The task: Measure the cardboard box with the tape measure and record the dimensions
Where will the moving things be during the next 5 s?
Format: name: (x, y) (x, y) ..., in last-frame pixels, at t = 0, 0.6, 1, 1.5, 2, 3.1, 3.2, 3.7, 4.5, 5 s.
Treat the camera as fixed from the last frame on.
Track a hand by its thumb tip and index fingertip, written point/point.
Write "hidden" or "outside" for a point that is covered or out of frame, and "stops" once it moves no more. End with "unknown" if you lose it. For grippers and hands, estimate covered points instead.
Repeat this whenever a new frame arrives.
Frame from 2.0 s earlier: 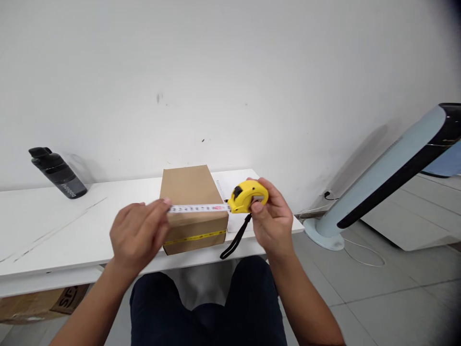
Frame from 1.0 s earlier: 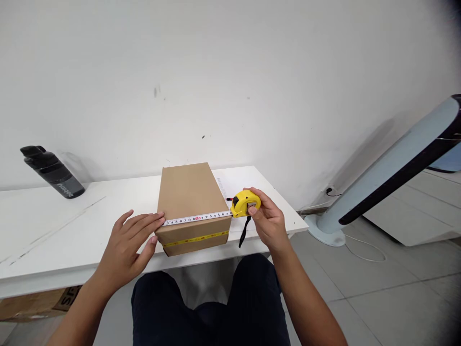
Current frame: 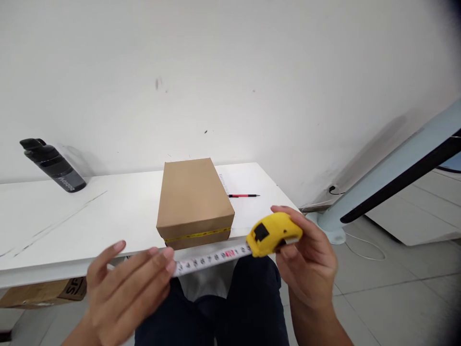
brown cardboard box with yellow tape: (194, 203) (194, 203) (193, 203) (176, 202) (168, 212) (198, 204) stops
yellow tape measure: (274, 235) (258, 263) (252, 241) (207, 297) (224, 304) (211, 246) (211, 249) (263, 201) (267, 188) (266, 189)
left hand: (163, 263)/(175, 266) (234, 284)/(237, 289) (227, 244)/(227, 225) (206, 231)/(195, 208) (151, 247)/(146, 222) (196, 277)/(193, 260) (192, 274)/(193, 263) (130, 219)/(130, 209) (146, 234)/(152, 214) (149, 230)/(152, 215)
right hand: (281, 243)/(289, 219) (269, 271)/(270, 242) (261, 242)/(279, 208) (209, 309)/(209, 236) (233, 313)/(218, 244) (216, 250)/(226, 210) (216, 252)/(224, 213) (272, 204)/(278, 178) (271, 189)/(265, 177) (272, 191)/(267, 180)

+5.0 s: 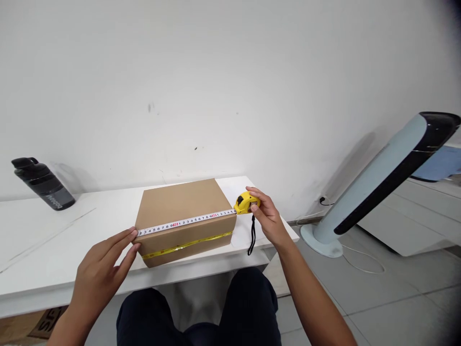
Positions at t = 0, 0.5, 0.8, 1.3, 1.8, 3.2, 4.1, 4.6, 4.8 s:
brown cardboard box with yellow tape: (186, 221) (186, 221) (186, 221) (186, 221) (185, 222) (171, 228) stops
yellow tape measure: (247, 203) (246, 204) (230, 239) (213, 258) (238, 263) (219, 214) (171, 286) (204, 242) (199, 245)
left hand: (134, 247)/(137, 232) (129, 247)/(133, 241) (180, 273)/(180, 277) (208, 287)/(200, 281) (143, 267)/(145, 242) (183, 285)/(146, 286) (128, 266)/(129, 266) (110, 220)/(115, 215) (112, 225)/(120, 219)
right hand: (253, 205)/(249, 194) (255, 205)/(251, 195) (239, 235)/(232, 224) (220, 252)/(210, 240) (230, 232)/(226, 225) (224, 177)/(218, 179) (172, 304)/(189, 249) (204, 251)/(210, 228) (200, 256)/(203, 233)

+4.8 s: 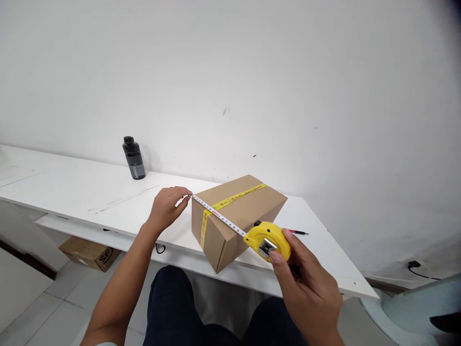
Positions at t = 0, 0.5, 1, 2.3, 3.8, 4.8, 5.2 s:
yellow tape measure: (268, 242) (257, 240) (248, 246) (249, 262) (240, 244) (228, 260) (229, 283)
left hand: (186, 197)/(191, 195) (187, 197)/(196, 195) (189, 201)/(199, 193) (202, 207)/(198, 194) (205, 187)/(193, 181) (205, 232)/(191, 209) (217, 259)/(208, 255)
right hand: (273, 252)/(278, 232) (262, 251)/(268, 229) (250, 257)/(258, 234) (248, 276)/(265, 254) (243, 254)/(254, 231) (234, 276)/(255, 264) (240, 297)/(249, 274)

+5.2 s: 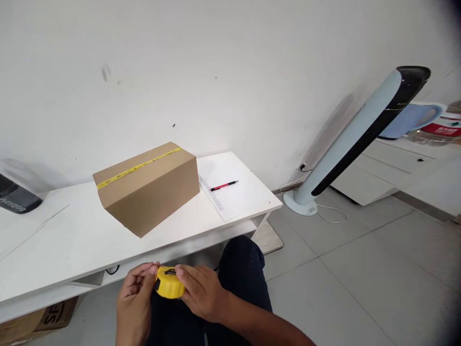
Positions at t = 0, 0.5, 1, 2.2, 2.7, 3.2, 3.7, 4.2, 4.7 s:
yellow tape measure: (170, 283) (179, 285) (183, 229) (186, 226) (185, 218) stops
red and black pen: (224, 185) (224, 185) (224, 185) (222, 187) (228, 175) (234, 186) (229, 198) stops
left hand: (153, 266)/(148, 264) (161, 279)/(165, 272) (182, 225)/(183, 220) (179, 218)/(178, 225) (181, 214)/(180, 213) (225, 231)/(224, 214) (226, 231)/(224, 215) stops
right hand: (179, 291)/(176, 268) (184, 298)/(183, 266) (205, 210)/(203, 200) (228, 186)/(226, 183) (233, 178)/(231, 180) (224, 182)/(219, 198) (213, 201)/(222, 209) stops

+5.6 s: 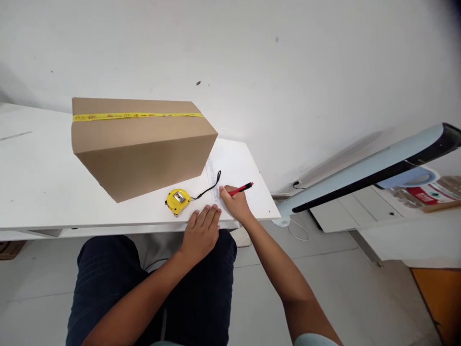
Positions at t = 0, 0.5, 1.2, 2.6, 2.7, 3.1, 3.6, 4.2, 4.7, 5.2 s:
yellow tape measure: (178, 201) (178, 201) (178, 201) (178, 201) (175, 204) (177, 205) (172, 194) (166, 164) (183, 198) (217, 159)
left hand: (217, 226)/(222, 209) (219, 225)/(221, 209) (217, 226)/(220, 210) (208, 245)/(216, 233) (199, 253)/(207, 240) (162, 233)/(140, 212) (134, 216)/(122, 200) (79, 189)/(96, 174) (150, 221)/(168, 207) (35, 148)/(77, 135)
right hand: (220, 187)/(225, 201) (221, 186)/(230, 199) (222, 187)/(227, 199) (186, 212)/(177, 187) (178, 220)/(171, 190) (169, 221)/(172, 193) (168, 223)/(184, 173) (166, 180)/(186, 134) (185, 187)/(176, 185) (215, 149)/(212, 151)

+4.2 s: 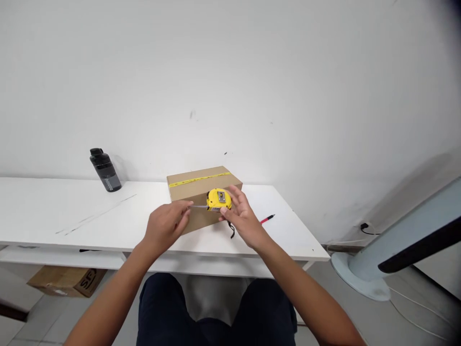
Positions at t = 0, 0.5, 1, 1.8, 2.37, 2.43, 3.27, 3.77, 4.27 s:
brown cardboard box with yellow tape: (202, 194) (202, 194) (205, 197) (210, 214) stops
yellow tape measure: (219, 200) (229, 217) (248, 197) (238, 277) (283, 194) (283, 191) (272, 198) (286, 208) (258, 253)
left hand: (187, 211)/(192, 205) (215, 227)/(223, 220) (169, 196)/(176, 190) (234, 312)/(225, 277) (162, 213)/(169, 204) (164, 213)/(171, 205) (168, 226)/(172, 207) (170, 232)/(178, 223) (233, 253)/(240, 243)
right hand: (221, 206)/(227, 184) (230, 209)/(225, 210) (246, 190)/(244, 192) (246, 281)/(235, 256) (278, 198)/(288, 189) (280, 193)/(289, 183) (268, 199)/(274, 187) (280, 208)/(286, 197) (248, 252)/(267, 241)

